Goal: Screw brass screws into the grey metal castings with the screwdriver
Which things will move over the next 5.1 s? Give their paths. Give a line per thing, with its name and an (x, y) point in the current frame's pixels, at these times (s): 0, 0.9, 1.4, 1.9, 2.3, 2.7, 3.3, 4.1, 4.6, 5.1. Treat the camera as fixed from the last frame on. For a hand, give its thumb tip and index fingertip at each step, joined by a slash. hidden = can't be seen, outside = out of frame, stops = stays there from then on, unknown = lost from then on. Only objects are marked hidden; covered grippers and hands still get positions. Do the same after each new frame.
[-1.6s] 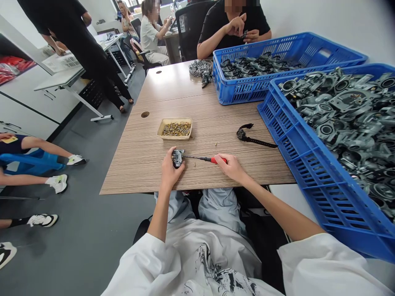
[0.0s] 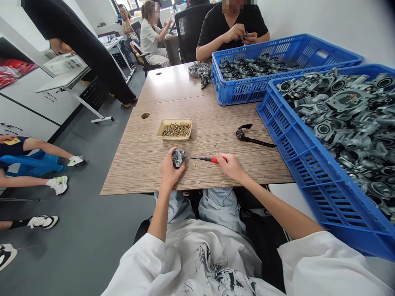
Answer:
right hand: (216, 154)/(223, 166) (215, 155)/(219, 165) (217, 154)/(219, 165) (212, 161)/(217, 161) stops

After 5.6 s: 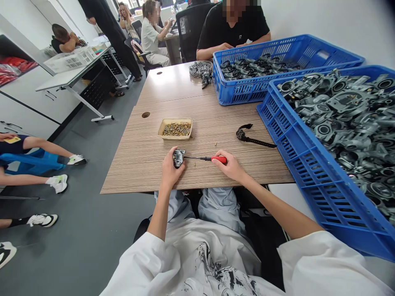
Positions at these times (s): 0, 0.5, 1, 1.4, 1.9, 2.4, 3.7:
red-handled screwdriver: (210, 159) (209, 158) (214, 153) stops
grey metal casting: (178, 158) (178, 158) (175, 157) (187, 155) (223, 174) hidden hidden
left hand: (182, 163)/(178, 147) (182, 162)/(177, 147) (181, 161)/(174, 148) (189, 158)/(189, 149) (217, 165)/(227, 166) (213, 204)/(215, 208) (215, 203)/(213, 206)
right hand: (213, 159)/(217, 161) (214, 159)/(221, 161) (218, 154)/(222, 159) (211, 159)/(216, 151) (209, 178)/(222, 161) outside unknown

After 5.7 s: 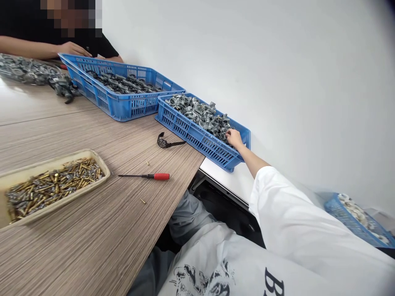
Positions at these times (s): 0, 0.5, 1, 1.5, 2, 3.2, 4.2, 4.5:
grey metal casting: (225, 135) (224, 126) (200, 129) (167, 164) (136, 202) (112, 210) (93, 219) (97, 217)
right hand: (226, 134)/(224, 134) (229, 122)/(226, 123) (205, 117)/(199, 120) (167, 151)/(162, 157) (128, 191)/(128, 195) (122, 191)/(117, 191) (155, 178)/(148, 171) (155, 178)/(148, 171)

